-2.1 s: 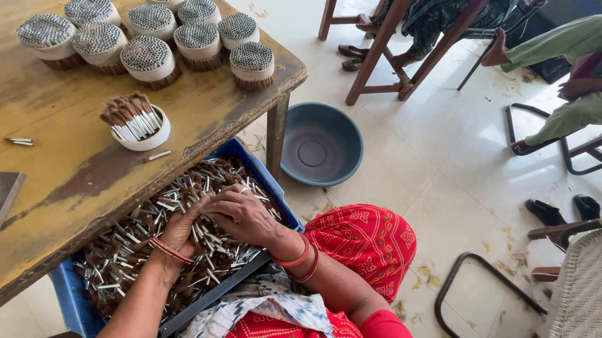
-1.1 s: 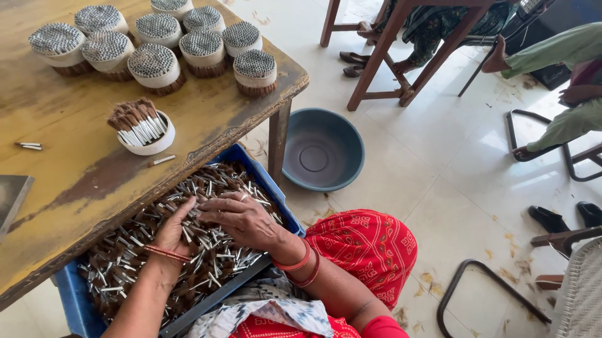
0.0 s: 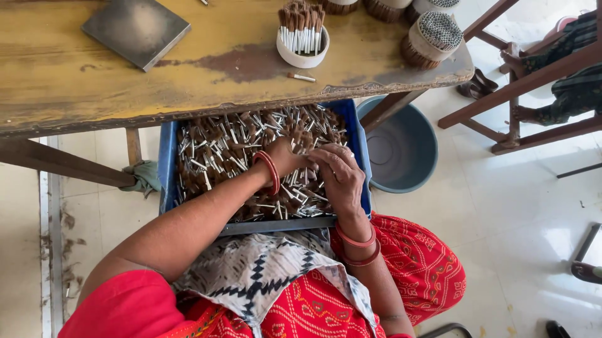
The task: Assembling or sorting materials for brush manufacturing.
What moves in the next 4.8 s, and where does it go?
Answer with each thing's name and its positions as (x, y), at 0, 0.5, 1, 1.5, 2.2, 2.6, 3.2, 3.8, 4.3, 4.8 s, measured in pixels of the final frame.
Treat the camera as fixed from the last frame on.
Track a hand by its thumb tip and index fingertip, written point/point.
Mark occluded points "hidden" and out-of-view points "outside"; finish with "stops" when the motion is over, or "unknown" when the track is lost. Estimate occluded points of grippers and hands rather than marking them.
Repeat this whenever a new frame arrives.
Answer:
bunch of brown brush heads with metal ferrules: (303, 150) (305, 148) (304, 148) (294, 146) (299, 153) (300, 162) (300, 162) (301, 162) (301, 151) (305, 150)
left hand: (314, 164)/(312, 148) (315, 160)/(319, 153) (311, 159)/(309, 148) (302, 126)/(307, 130) (313, 148)/(315, 148) (317, 162)/(314, 163) (316, 163)/(314, 161) (317, 163)/(315, 161) (317, 162)/(316, 154) (307, 162)/(310, 149)
right hand: (316, 158)/(315, 148) (292, 176)/(314, 128) (307, 161)/(306, 149) (315, 163)/(304, 146) (335, 156)/(337, 137) (422, 151)/(430, 123) (412, 151)/(436, 126) (410, 145)/(432, 128) (471, 175)/(472, 168) (322, 169)/(318, 150)

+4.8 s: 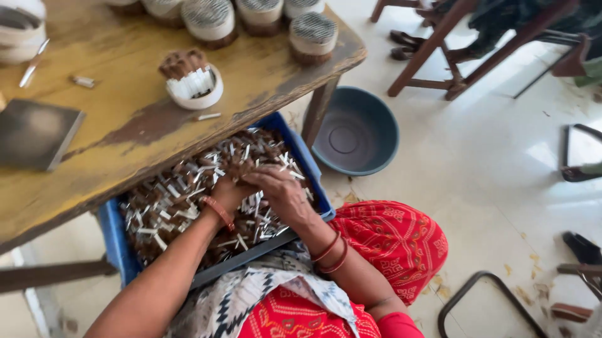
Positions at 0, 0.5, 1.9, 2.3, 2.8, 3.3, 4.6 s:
bunch of brown brush heads with metal ferrules: (244, 176) (236, 180) (244, 172) (241, 174) (231, 177) (239, 174) (226, 174)
left hand: (257, 184)/(256, 170) (257, 185)/(263, 174) (265, 182)/(262, 168) (264, 183)/(254, 169) (245, 171)/(246, 164) (256, 177)/(251, 160) (233, 161)/(239, 158)
right hand: (259, 189)/(245, 174) (230, 208)/(222, 160) (262, 168)/(258, 165) (258, 178)/(258, 168) (251, 185)/(245, 175) (249, 184)/(248, 173) (251, 189)/(241, 180)

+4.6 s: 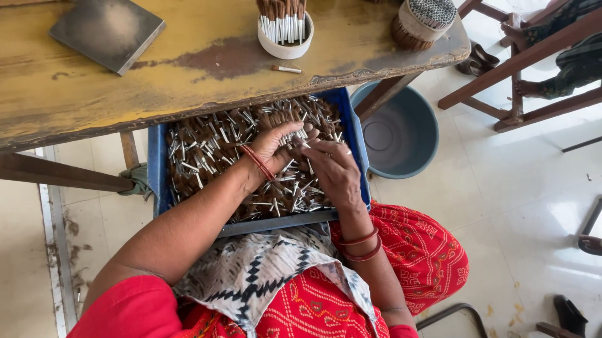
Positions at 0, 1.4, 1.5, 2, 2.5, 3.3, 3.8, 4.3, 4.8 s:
bunch of brown brush heads with metal ferrules: (290, 134) (301, 144) (301, 146) (321, 143) (310, 144) (314, 143) (302, 138) (309, 138) (305, 154)
left hand: (299, 124)/(303, 123) (307, 130)/(318, 131) (311, 133)/(325, 135) (323, 164)/(325, 114) (314, 156)/(317, 143) (316, 146)/(315, 138) (316, 133)/(320, 131) (319, 147)/(320, 139) (319, 162)/(326, 144)
right hand: (312, 158)/(308, 147) (300, 164)/(292, 154) (298, 165)/(292, 158) (314, 156)/(320, 134) (312, 157)/(310, 146) (309, 154)/(313, 138) (317, 152)/(321, 145) (315, 154)/(312, 143) (292, 172)/(307, 124)

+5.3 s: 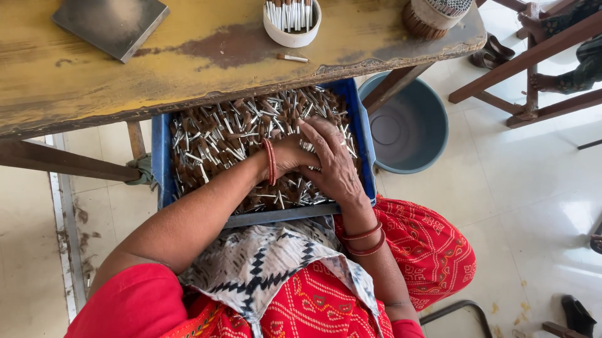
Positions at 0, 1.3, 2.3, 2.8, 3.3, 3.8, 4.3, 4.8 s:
bunch of brown brush heads with metal ferrules: (309, 146) (312, 149) (294, 125) (312, 133) (309, 133) (321, 138) (323, 145) (301, 126)
left hand: (322, 162)/(328, 138) (321, 182)/(315, 108) (308, 123)/(310, 116) (319, 147)/(316, 127) (315, 142)/(320, 130) (316, 156)/(318, 104) (316, 159)/(320, 101) (312, 126)/(313, 115)
right hand: (299, 169)/(301, 124) (319, 134)/(320, 138) (316, 145)/(317, 130) (306, 152)/(308, 136) (299, 157)/(303, 145) (320, 136)/(320, 127) (324, 142)/(319, 136) (322, 139)/(325, 127)

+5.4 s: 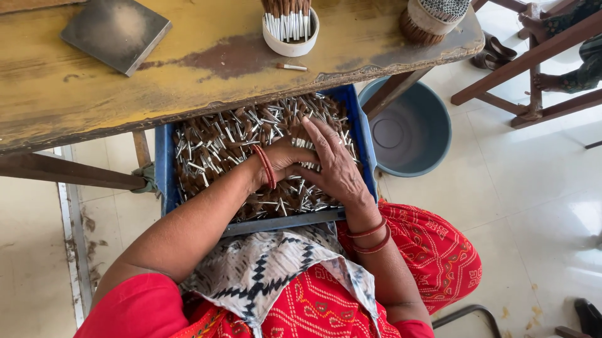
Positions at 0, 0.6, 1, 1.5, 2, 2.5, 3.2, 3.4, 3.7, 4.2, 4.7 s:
bunch of brown brush heads with metal ferrules: (305, 148) (320, 149) (351, 152) (332, 28) (286, 7) hidden hidden hidden hidden hidden hidden
bunch of brown brush heads with metal ferrules: hidden hidden hidden hidden hidden hidden hidden hidden hidden (305, 138) (296, 121)
left hand: (318, 160)/(325, 138) (325, 162)/(323, 115) (314, 179)/(317, 156) (289, 59)/outside (289, 66)/outside (275, 48)/(263, 10) (249, 162)/(282, 142) (243, 146)/(291, 123) (277, 122)/(288, 112) (307, 156)/(305, 132) (310, 134)/(307, 123)
right hand: (295, 173)/(306, 121) (301, 168)/(324, 128) (367, 120)/(352, 134) outside/(327, 3) (263, 36)/(274, 24) outside (330, 107)/(339, 93) (353, 123)/(357, 111) (344, 134)/(345, 123) (308, 145)/(308, 127) (304, 140)/(307, 123)

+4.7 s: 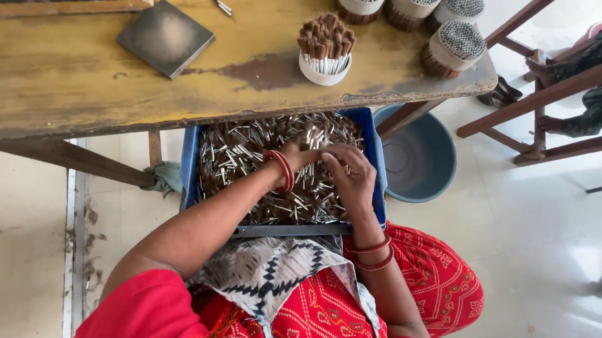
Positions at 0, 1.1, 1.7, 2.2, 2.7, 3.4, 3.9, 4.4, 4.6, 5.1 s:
bunch of brown brush heads with metal ferrules: (314, 141) (323, 158) (325, 152) (315, 151) (324, 156) (322, 151) (314, 151) (318, 153) (313, 149) (318, 150)
left hand: (326, 154)/(322, 143) (329, 177)/(325, 144) (324, 171)/(326, 122) (324, 139)/(322, 148) (330, 172)/(330, 142) (321, 169)/(327, 134) (328, 149)/(327, 145) (330, 159)/(323, 144) (326, 141)/(323, 143) (324, 163)/(318, 147)
right hand: (322, 160)/(327, 144) (336, 160)/(333, 152) (318, 163)/(324, 139) (325, 163)/(326, 154) (334, 160)/(331, 149) (320, 165)/(322, 150) (324, 165)/(326, 153) (345, 155)/(342, 146) (322, 165)/(324, 151) (330, 157)/(328, 149)

